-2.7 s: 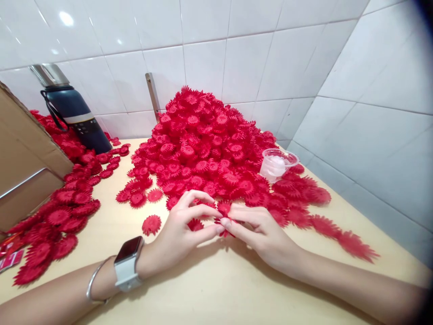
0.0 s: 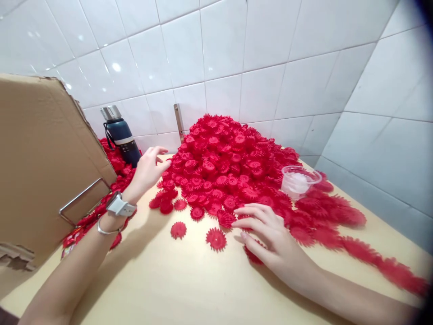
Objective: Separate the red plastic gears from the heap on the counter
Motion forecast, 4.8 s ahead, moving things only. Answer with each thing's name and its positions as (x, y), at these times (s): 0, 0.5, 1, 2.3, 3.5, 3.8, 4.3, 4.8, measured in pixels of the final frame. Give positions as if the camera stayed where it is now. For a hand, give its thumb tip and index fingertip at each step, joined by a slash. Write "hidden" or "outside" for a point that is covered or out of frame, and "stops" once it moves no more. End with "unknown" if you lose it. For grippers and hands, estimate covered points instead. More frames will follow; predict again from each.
red plastic gear: (216, 239) (216, 239) (216, 239) outside (205, 203) (213, 207) (241, 217) (239, 225)
left hand: (170, 162)/(170, 157) (146, 174)/(146, 169) unknown
right hand: (242, 234)/(232, 235) (242, 235)/(240, 242) (244, 238)/(241, 245) (233, 172)/(235, 165) (255, 194)/(250, 197) (257, 178)/(254, 185) (240, 223)/(237, 209) (237, 226)/(236, 225)

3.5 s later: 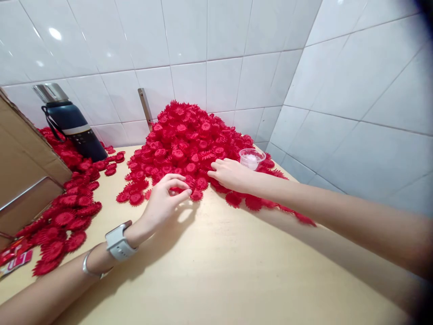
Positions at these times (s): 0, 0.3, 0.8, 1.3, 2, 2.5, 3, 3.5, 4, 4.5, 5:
red plastic gear: (177, 191) (185, 194) (209, 196) (208, 203) (214, 197) (222, 209) (218, 201) (220, 201) (209, 202) (221, 203) (214, 203)
left hand: (191, 189)/(190, 194) (195, 192)/(195, 197) (201, 208)/(204, 205) (193, 196)/(199, 201) (193, 197)/(200, 205) stops
right hand: (218, 176)/(215, 179) (218, 162)/(216, 168) (205, 201)/(203, 190) (202, 205)/(202, 204) (212, 190)/(203, 193) (214, 194)/(231, 210) (213, 196)/(210, 191) (212, 195)/(212, 190) (205, 204)/(211, 191) (217, 193)/(207, 191) (213, 191)/(204, 191)

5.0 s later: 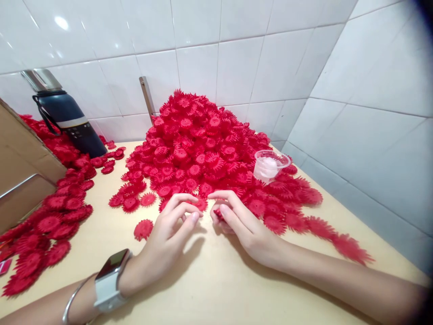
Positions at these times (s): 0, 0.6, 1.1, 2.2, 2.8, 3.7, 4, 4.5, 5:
red plastic gear: (221, 215) (227, 215) (229, 223) (224, 222) (222, 212) (214, 227) (212, 222) (226, 210) (230, 218)
left hand: (195, 214)/(203, 225) (196, 213)/(205, 222) (196, 215)/(204, 224) (196, 215)/(205, 226) (198, 215)/(205, 227) (208, 227)/(210, 239) (209, 231)/(211, 238) (195, 210)/(204, 213) (193, 210)/(203, 213)
right hand: (221, 206)/(208, 204) (221, 205)/(214, 202) (220, 211)/(215, 207) (218, 211)/(210, 206) (215, 214)/(207, 202) (212, 240)/(197, 207) (208, 238)/(204, 208) (221, 209)/(213, 190) (224, 210)/(227, 220)

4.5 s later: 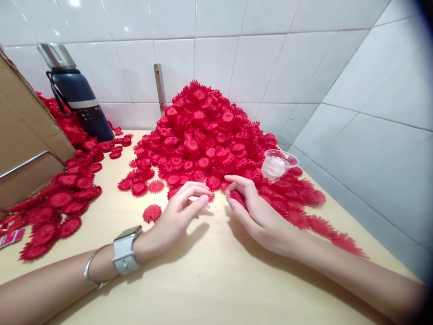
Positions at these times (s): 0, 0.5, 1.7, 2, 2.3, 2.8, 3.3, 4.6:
red plastic gear: (237, 200) (241, 206) (245, 202) (245, 204) (243, 206) (221, 205) (195, 197) (202, 191)
left hand: (209, 196)/(216, 200) (206, 196)/(214, 200) (206, 194)/(216, 201) (206, 195)/(216, 201) (208, 197)/(217, 204) (216, 208)/(216, 215) (204, 200)/(205, 199) (208, 193)/(207, 194)
right hand: (232, 198)/(224, 180) (235, 199)/(238, 208) (241, 196)/(236, 191) (238, 192)/(235, 195) (239, 194)/(234, 190) (226, 210)/(225, 190) (238, 189)/(236, 189) (234, 196)/(233, 195)

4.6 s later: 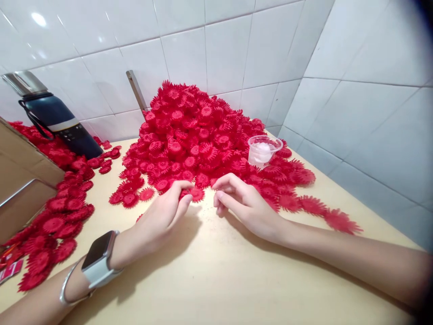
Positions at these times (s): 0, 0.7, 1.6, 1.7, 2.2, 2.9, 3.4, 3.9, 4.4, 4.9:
red plastic gear: (185, 194) (184, 205) (183, 200) (183, 199) (190, 196) (177, 197) (182, 197) (181, 199) (185, 193) (182, 192)
left hand: (190, 196)/(193, 195) (193, 203)/(192, 206) (189, 198)/(179, 215) (190, 197)/(189, 204) (193, 199)/(199, 195) (191, 194)/(179, 213) (191, 195)/(191, 206) (190, 197)/(191, 209) (191, 198)/(195, 183) (192, 195)/(192, 189)

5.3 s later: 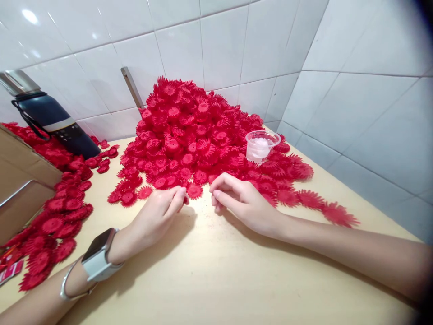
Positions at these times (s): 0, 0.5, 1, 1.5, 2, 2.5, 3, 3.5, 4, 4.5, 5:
red plastic gear: (185, 200) (186, 202) (185, 205) (183, 197) (183, 201) (185, 211) (194, 213) (203, 212) (196, 212) (201, 212) (202, 201)
left hand: (185, 191)/(184, 210) (183, 192)/(187, 214) (185, 195)/(190, 212) (197, 199)/(199, 183) (184, 184)/(199, 198) (194, 195)/(193, 224) (197, 207)/(208, 198) (205, 212)/(217, 218) (203, 212)/(196, 235) (203, 213)/(213, 218) (202, 213)/(207, 204)
right hand: (214, 194)/(214, 197) (215, 195)/(215, 199) (214, 194)/(213, 199) (216, 196)/(214, 199) (215, 195)/(214, 200) (215, 194)/(214, 199) (207, 206)/(208, 207) (211, 205)/(210, 213) (204, 216)/(203, 216) (211, 214)/(198, 217) (208, 198)/(215, 204)

